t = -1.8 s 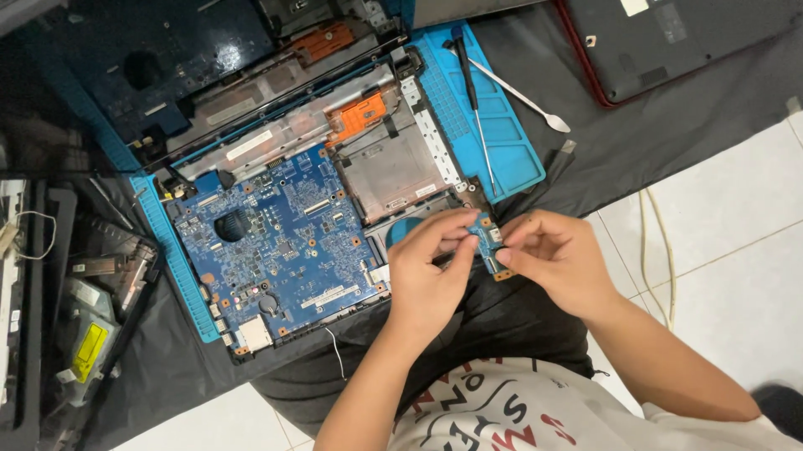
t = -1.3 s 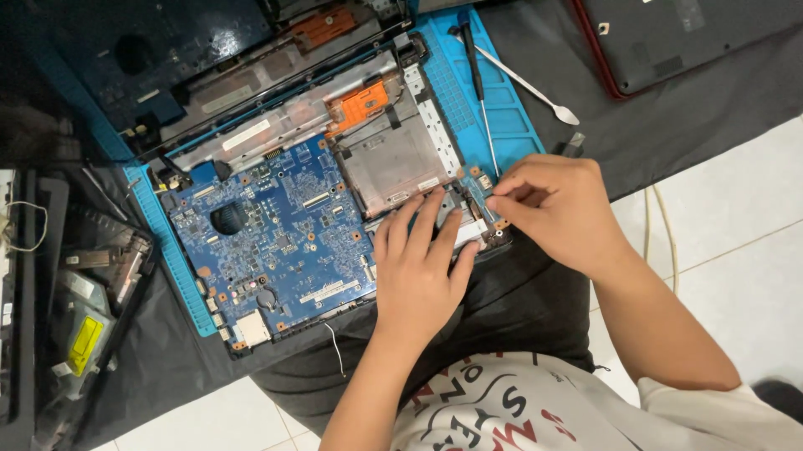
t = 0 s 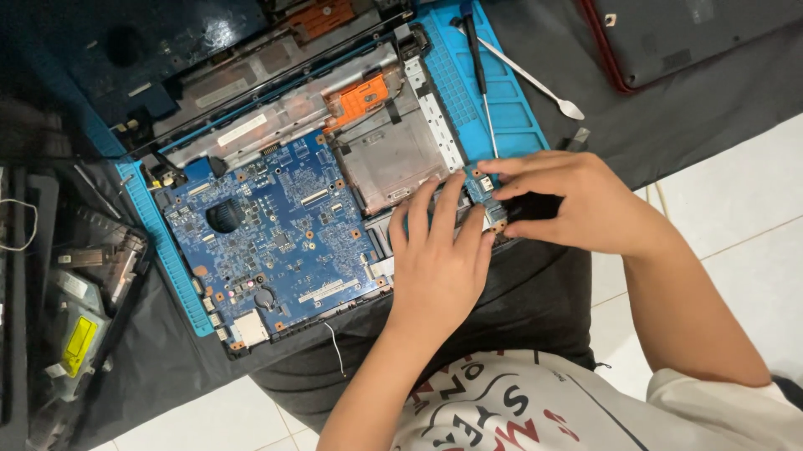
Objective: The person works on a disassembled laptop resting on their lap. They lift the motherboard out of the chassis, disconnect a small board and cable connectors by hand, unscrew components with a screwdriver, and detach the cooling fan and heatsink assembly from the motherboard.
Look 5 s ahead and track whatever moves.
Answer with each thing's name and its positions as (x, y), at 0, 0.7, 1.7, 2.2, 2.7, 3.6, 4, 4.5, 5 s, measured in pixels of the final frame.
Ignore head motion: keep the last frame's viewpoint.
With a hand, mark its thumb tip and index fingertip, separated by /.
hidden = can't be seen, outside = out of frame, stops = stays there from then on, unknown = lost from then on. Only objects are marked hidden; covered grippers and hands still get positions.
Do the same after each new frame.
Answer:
small blue USB circuit board: (486, 198) (493, 207) (489, 208) (490, 209) (486, 207) (493, 214) stops
white flat ribbon cable: (384, 267) (480, 235) (480, 238) (479, 238) (481, 237) (482, 241) (479, 240) (484, 235) (465, 246)
left hand: (490, 239)/(477, 208) (490, 240)/(481, 229) (513, 249)/(481, 189) (512, 249)/(479, 183) (511, 248)/(483, 164) (514, 252)/(491, 173) (513, 247)/(492, 181) (516, 245)/(485, 183) (500, 272)/(493, 232)
right hand: (512, 234)/(502, 198) (516, 242)/(492, 192) (514, 246)/(494, 187) (520, 242)/(498, 190) (518, 242)/(492, 180) (525, 244)/(503, 200) (516, 244)/(499, 202) (523, 244)/(503, 204) (515, 262)/(512, 215)

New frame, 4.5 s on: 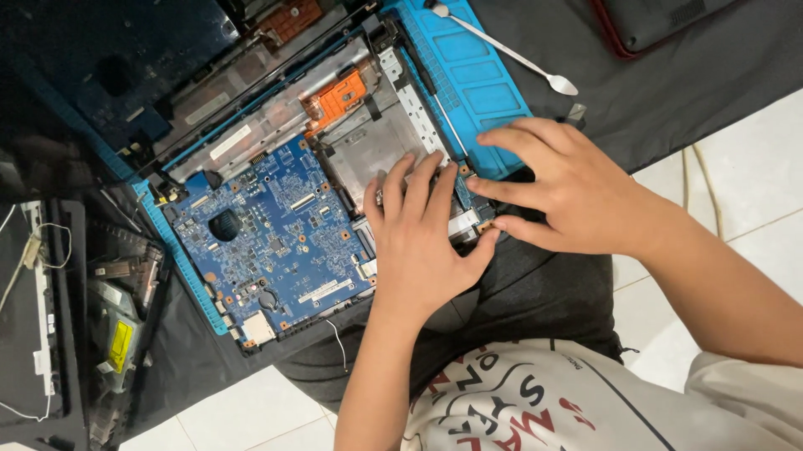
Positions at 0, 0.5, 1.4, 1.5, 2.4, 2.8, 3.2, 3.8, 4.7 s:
white flat ribbon cable: (460, 223) (445, 236) (447, 233) (449, 232) (453, 232) (442, 237) (465, 223) (459, 230) (423, 248)
left hand: (493, 230)/(454, 170) (482, 259)/(469, 219) (460, 256)/(466, 214) (455, 257)/(469, 213) (446, 259)/(467, 218) (443, 265)/(468, 215) (468, 246)/(459, 208) (470, 236)/(459, 219) (455, 269)/(445, 233)
right hand: (501, 229)/(475, 190) (497, 247)/(487, 199) (504, 241)/(500, 211) (513, 230)/(519, 208) (499, 242)/(507, 221) (499, 245)/(509, 222) (516, 235)/(529, 207) (512, 230)/(520, 209) (468, 229)/(472, 224)

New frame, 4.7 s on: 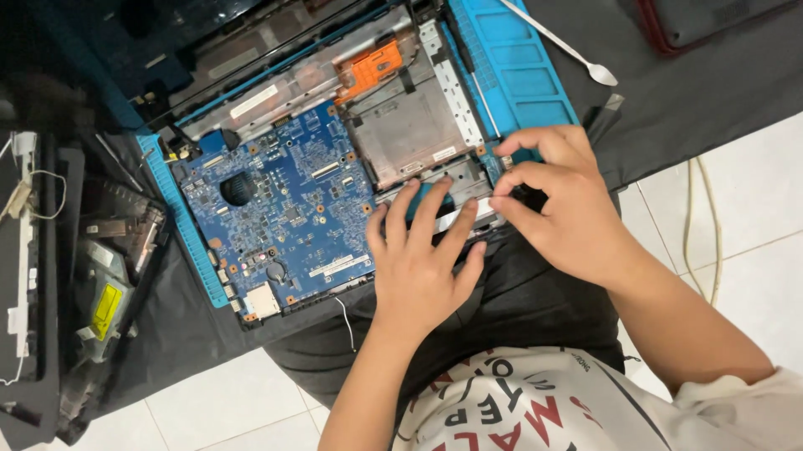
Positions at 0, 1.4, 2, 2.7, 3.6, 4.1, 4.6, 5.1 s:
small blue USB circuit board: (498, 170) (493, 181) (495, 172) (505, 187) (499, 185) (505, 184) (499, 182) (495, 186)
white flat ribbon cable: (447, 220) (467, 221) (466, 216) hidden (487, 228) (486, 225) (472, 217) (488, 228)
left hand: (478, 245)/(472, 206) (488, 240)/(485, 201) (490, 239)/(488, 197) (487, 242)/(486, 199) (475, 252)/(491, 205) (471, 254)/(492, 201) (467, 248)/(493, 208) (464, 257)/(497, 206)
right hand: (497, 204)/(502, 198) (509, 230)/(507, 209) (499, 233)/(506, 212) (512, 235)/(509, 213) (492, 252)/(502, 212) (543, 215)/(543, 190) (528, 230)/(513, 214) (522, 233)/(513, 216)

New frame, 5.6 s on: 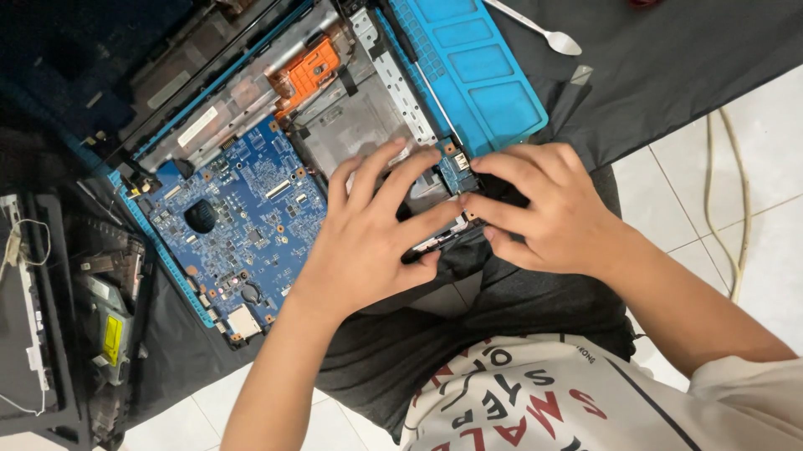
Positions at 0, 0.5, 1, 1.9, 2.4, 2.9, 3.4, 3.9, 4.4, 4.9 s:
small blue USB circuit board: (458, 174) (457, 169) (453, 173) (451, 173) (455, 177) (449, 176) (452, 175) (459, 165) (469, 170) (471, 153)
white flat ribbon cable: (449, 225) (444, 217) (416, 221) (441, 216) (453, 224) (449, 224) (445, 223) (410, 230) stops
left hand: (430, 256)/(459, 206) (433, 251)/(447, 204) (433, 251)/(442, 206) (434, 255)/(436, 199) (429, 250)/(447, 200) (421, 254)/(443, 200) (417, 251)/(437, 198) (480, 347)/(475, 328) (455, 287)/(450, 264) (459, 291)/(455, 273)
right hand: (488, 225)/(469, 200) (491, 227)/(459, 201) (491, 223)/(467, 200) (498, 219)/(467, 200) (498, 194)/(477, 178) (495, 197)/(478, 177) (501, 195)/(487, 176) (483, 206)/(469, 183) (498, 207)/(441, 137) (494, 188)/(445, 133)

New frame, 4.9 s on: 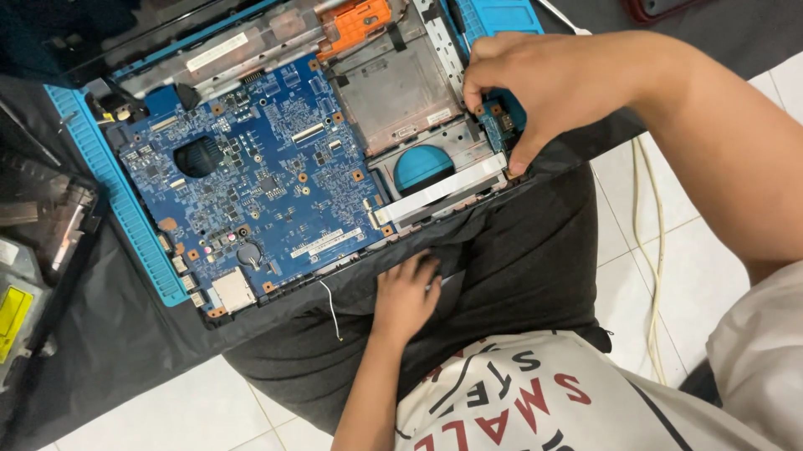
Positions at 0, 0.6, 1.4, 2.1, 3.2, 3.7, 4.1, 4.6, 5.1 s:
small blue USB circuit board: (501, 130) (507, 152) (501, 133) (501, 128) (487, 126) (482, 131) (492, 126) (512, 118) (503, 121)
white flat ribbon cable: (442, 190) (459, 183) (456, 171) (458, 161) (455, 158) (433, 170) (437, 170) (489, 138) (379, 190)
left hand: (442, 284)/(440, 266) (504, 204)/(471, 140) (490, 197)/(489, 155) (481, 207)/(493, 153) (475, 202)/(486, 142) (487, 184)/(482, 151) (489, 183)/(485, 150) (492, 165)/(482, 126) (493, 148)/(487, 143)
right hand: (517, 167)/(478, 108) (498, 136)/(480, 105) (520, 151)/(525, 128) (522, 142)/(533, 135) (506, 141)/(513, 132) (503, 145)/(502, 126) (510, 138)/(516, 118) (527, 131)/(534, 113) (517, 139)/(523, 116)

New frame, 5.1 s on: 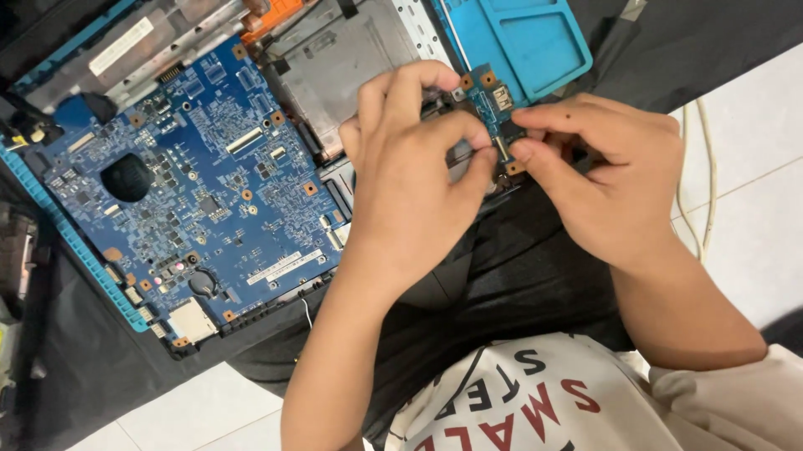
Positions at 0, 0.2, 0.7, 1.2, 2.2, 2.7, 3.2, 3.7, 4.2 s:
small blue USB circuit board: (497, 119) (488, 122) (486, 123) (482, 117) (539, 101) (504, 132) (504, 115) (491, 130) (482, 136)
white flat ribbon cable: (343, 234) (482, 165) (340, 232) (341, 230) (459, 164) (330, 234) (465, 185) stops
left hand: (485, 157)/(477, 152) (477, 158)/(475, 153) (477, 159)/(452, 155) (475, 163)/(445, 159) (481, 166)/(471, 160) (481, 160)/(472, 165) (470, 164)/(459, 169) (447, 197)/(449, 181) (435, 201)/(441, 184)
right hand: (516, 141)/(522, 112) (515, 145)/(524, 118) (507, 140)/(509, 117) (503, 134)/(505, 114) (565, 130)/(570, 109) (524, 152)/(535, 132) (524, 135)/(534, 123) (509, 151)/(520, 131) (503, 155)/(510, 136)

